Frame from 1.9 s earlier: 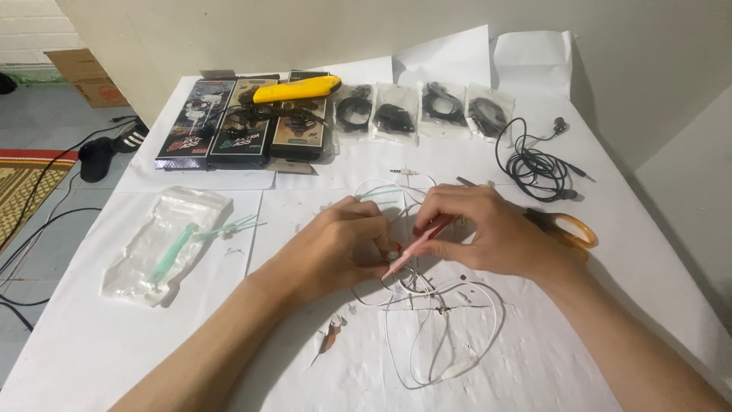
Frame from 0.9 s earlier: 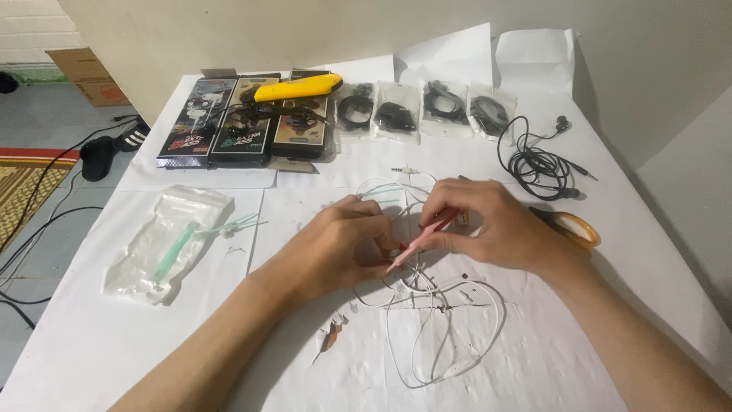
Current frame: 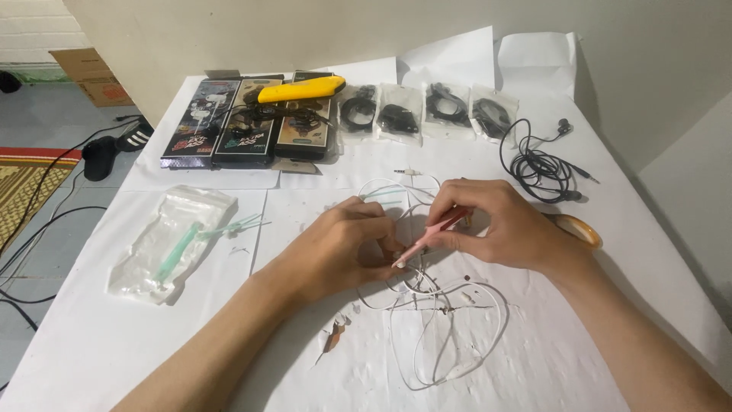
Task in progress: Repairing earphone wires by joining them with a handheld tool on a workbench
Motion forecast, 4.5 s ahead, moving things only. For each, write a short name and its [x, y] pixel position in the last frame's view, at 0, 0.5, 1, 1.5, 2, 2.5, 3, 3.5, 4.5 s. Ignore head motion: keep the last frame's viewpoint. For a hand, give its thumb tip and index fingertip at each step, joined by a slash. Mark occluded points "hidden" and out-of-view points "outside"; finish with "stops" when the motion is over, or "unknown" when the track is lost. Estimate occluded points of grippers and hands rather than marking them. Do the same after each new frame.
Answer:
left hand: [402, 271]/[390, 259] [396, 273]/[386, 258] [397, 272]/[387, 259] [401, 270]/[383, 260] [391, 267]/[381, 258] [391, 269]/[378, 260] [392, 270]/[376, 260] [396, 258]/[390, 248] [395, 263]/[402, 244]

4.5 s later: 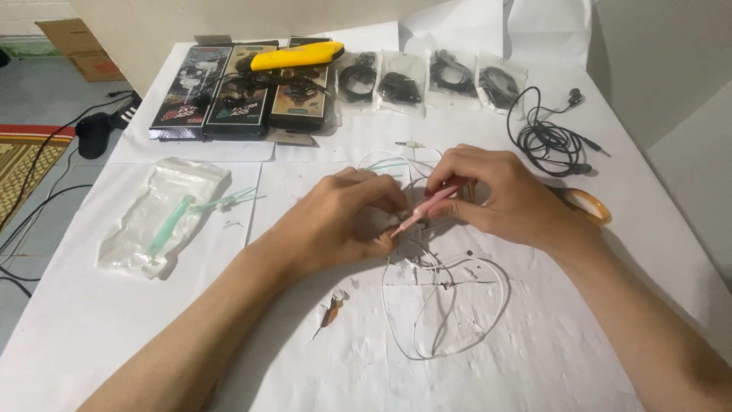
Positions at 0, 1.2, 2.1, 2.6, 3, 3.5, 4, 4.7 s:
pink pen-shaped tool: [424, 208] [428, 220] stops
left hand: [396, 235]/[403, 215] [403, 230]/[410, 224] [405, 233]/[406, 224] [404, 231]/[404, 226] stops
right hand: [425, 213]/[428, 199] [421, 239]/[430, 220] [429, 231]/[434, 212] [428, 233]/[434, 215] [423, 242]/[429, 222] [427, 237]/[431, 220] [422, 233]/[433, 214] [421, 230]/[437, 214]

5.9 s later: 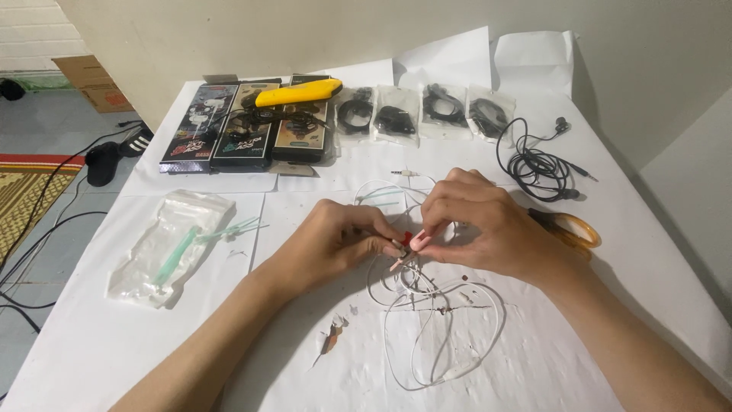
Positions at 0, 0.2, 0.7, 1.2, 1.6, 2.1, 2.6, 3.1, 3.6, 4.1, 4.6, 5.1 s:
right hand: [417, 247]/[423, 242] [417, 248]/[426, 242] [414, 260]/[421, 252] [415, 261]/[420, 245] [408, 264]/[422, 245] [411, 266]/[427, 245] [408, 267]/[426, 245] [406, 273]/[423, 250] [411, 267]/[427, 247] [406, 272]/[422, 249] [407, 270]/[423, 248] [411, 264]/[425, 245]

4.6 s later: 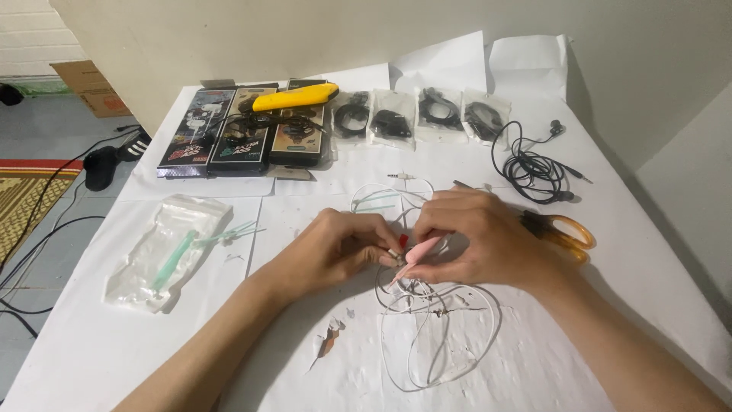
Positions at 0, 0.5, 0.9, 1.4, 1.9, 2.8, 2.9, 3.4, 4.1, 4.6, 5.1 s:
right hand: [404, 272]/[419, 250] [408, 266]/[421, 248] [404, 266]/[423, 248] [404, 259]/[426, 245] [402, 268]/[424, 253] [412, 260]/[428, 243] [409, 267]/[424, 247] [408, 265]/[423, 247] [408, 262]/[428, 240] stops

